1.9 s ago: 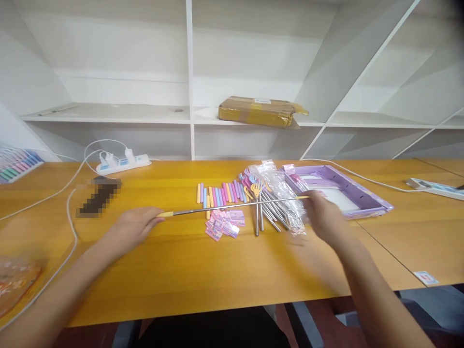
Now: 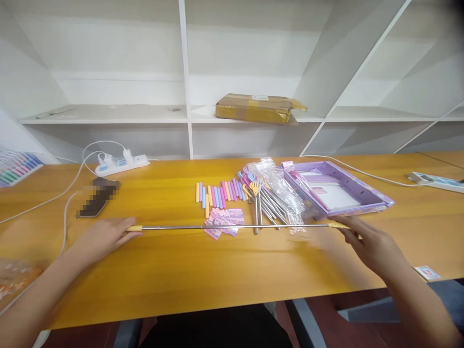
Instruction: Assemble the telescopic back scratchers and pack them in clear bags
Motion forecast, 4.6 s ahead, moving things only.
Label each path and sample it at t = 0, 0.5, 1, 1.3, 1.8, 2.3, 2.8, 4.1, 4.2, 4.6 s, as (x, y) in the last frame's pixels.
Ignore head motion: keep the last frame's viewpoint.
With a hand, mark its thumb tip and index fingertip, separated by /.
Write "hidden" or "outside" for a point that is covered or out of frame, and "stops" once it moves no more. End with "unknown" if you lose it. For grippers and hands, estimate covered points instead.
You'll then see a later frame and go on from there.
yellow telescopic back scratcher: (232, 227) (234, 207) (201, 223) (203, 226) (202, 208) (227, 220) (242, 201) (203, 211) stops
left hand: (141, 230)/(129, 234) (158, 218)/(154, 222) (195, 225)/(188, 229) (198, 228)/(191, 231) (180, 212)/(172, 215) unknown

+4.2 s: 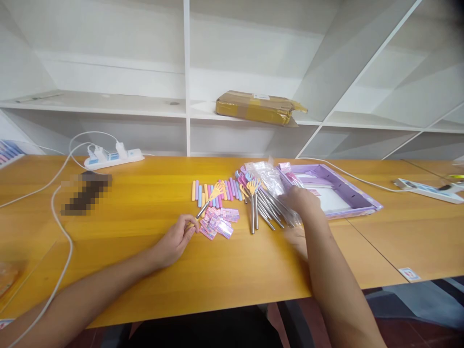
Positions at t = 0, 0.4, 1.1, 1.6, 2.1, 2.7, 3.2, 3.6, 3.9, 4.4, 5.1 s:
yellow telescopic back scratcher: (201, 211) (200, 211) (199, 216) (231, 206) (217, 225) (220, 212) (219, 213) (212, 224) (202, 214) (192, 220) (182, 216)
clear plastic bag: (286, 198) (287, 200) (180, 233) (172, 219) (168, 216) (146, 207) (144, 208) (146, 212) (136, 197) (156, 209) (176, 207)
left hand: (193, 228)/(195, 228) (196, 227)/(200, 228) (200, 233)/(201, 239) (192, 222)/(194, 230) (190, 219)/(187, 220) (171, 201)/(165, 205) (178, 206)/(172, 204) (190, 221)/(185, 215) (171, 200)/(167, 198) (186, 214)/(188, 216) (198, 231)/(202, 233)

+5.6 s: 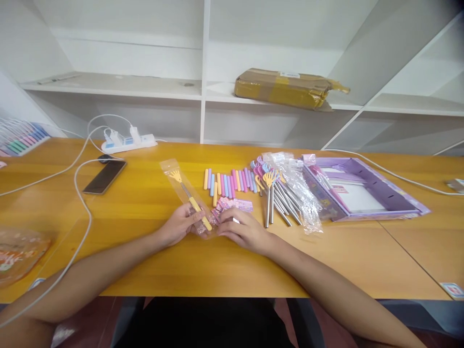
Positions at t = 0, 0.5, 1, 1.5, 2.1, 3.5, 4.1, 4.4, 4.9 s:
yellow telescopic back scratcher: (191, 199) (193, 199) (196, 201) (201, 201) (212, 254) (210, 276) stops
clear plastic bag: (187, 195) (186, 188) (191, 193) (197, 192) (209, 253) (207, 274) stops
left hand: (206, 212)/(206, 213) (214, 232)/(213, 226) (215, 237)/(214, 227) (214, 236)/(215, 229) (204, 211)/(206, 212) (211, 206)/(215, 209) (213, 212)/(218, 209) (214, 212)/(218, 210) (213, 211)/(218, 213)
right hand: (222, 233)/(217, 233) (215, 226)/(216, 229) (214, 230)/(216, 217) (217, 231)/(219, 229) (213, 265)/(213, 264) (225, 210)/(220, 208) (224, 204)/(224, 201) (224, 204)/(222, 201) (219, 215)/(211, 207)

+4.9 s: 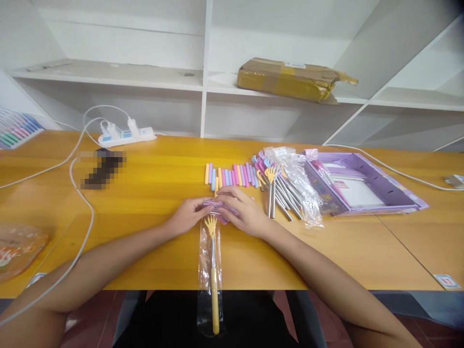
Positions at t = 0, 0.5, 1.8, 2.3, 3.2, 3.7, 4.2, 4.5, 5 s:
yellow telescopic back scratcher: (214, 270) (216, 268) (217, 271) (211, 256) (435, 149) (350, 188) (346, 186) (353, 180) (353, 180)
clear plastic bag: (210, 268) (213, 266) (214, 268) (209, 256) (451, 136) (347, 184) (342, 182) (351, 178) (351, 178)
pink label card: (213, 204) (216, 200) (216, 206) (207, 192) outside (318, 154) stops
left hand: (214, 206)/(219, 207) (214, 212)/(219, 193) (212, 206)/(213, 202) (208, 204)/(205, 194) (199, 191)/(204, 192) (201, 194)/(204, 195) (203, 198)/(206, 198) (204, 196)/(212, 179) (202, 189)/(208, 180)
right hand: (221, 209)/(213, 201) (227, 205)/(217, 194) (230, 215)/(235, 223) (216, 247)/(218, 240) (398, 151)/(391, 138) (343, 180)/(341, 188) (341, 185)/(341, 185) (331, 167)/(326, 169) (267, 180)/(277, 188)

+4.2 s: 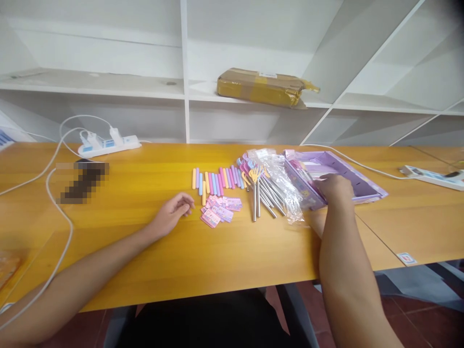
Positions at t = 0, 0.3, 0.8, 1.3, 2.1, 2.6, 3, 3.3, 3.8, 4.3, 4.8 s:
yellow handle grip: (194, 178) (194, 178) (194, 178) (181, 184) (186, 186) (198, 201) stops
metal scratcher rod with yellow claw: (254, 195) (254, 195) (256, 196) (262, 197) (237, 201) (246, 183) (242, 185) stops
left hand: (190, 204)/(194, 204) (192, 202)/(199, 184) (190, 195)/(196, 186) (174, 190)/(178, 185) (182, 193)/(176, 200) (190, 204)/(192, 206) (190, 206)/(190, 209) (191, 206)/(189, 211) stops
right hand: (317, 182)/(318, 182) (307, 167)/(303, 168) (252, 182)/(262, 189) (257, 182)/(264, 188) (230, 195)/(238, 198) (251, 171)/(250, 179) (246, 176)/(243, 184) (249, 175)/(245, 184) (249, 177)/(243, 187) (248, 178)/(241, 189) (247, 179)/(237, 188)

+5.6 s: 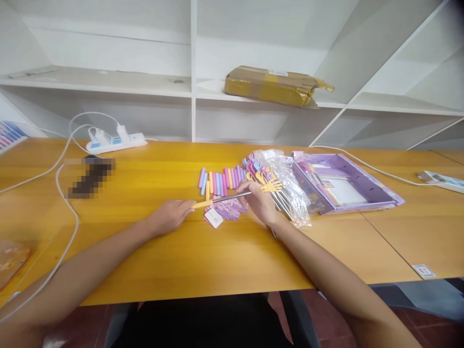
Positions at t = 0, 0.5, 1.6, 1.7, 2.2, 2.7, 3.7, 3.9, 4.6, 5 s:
yellow handle grip: (201, 205) (202, 201) (188, 196) (188, 198) (193, 202) (188, 207) (126, 201) (131, 201) (174, 191) hidden
metal scratcher rod with yellow claw: (246, 193) (246, 190) (235, 191) (236, 192) (234, 201) (224, 211) (245, 202) (245, 200) (237, 183) (222, 187)
left hand: (192, 210)/(194, 207) (193, 205)/(194, 208) (176, 200)/(171, 205) (177, 201)/(172, 207) (182, 207)/(173, 213) (180, 209)/(175, 214) (130, 200)/(126, 204) (130, 200)/(126, 208) (178, 195)/(167, 200) (199, 193)/(188, 193)
right hand: (250, 185)/(240, 194) (251, 182)/(236, 181) (254, 189)/(253, 192) (254, 190)/(253, 193) (248, 201)/(246, 206) (239, 211)/(239, 215) (358, 207)/(344, 204) (356, 206)/(343, 202) (293, 187)/(278, 185) (239, 189)/(236, 193)

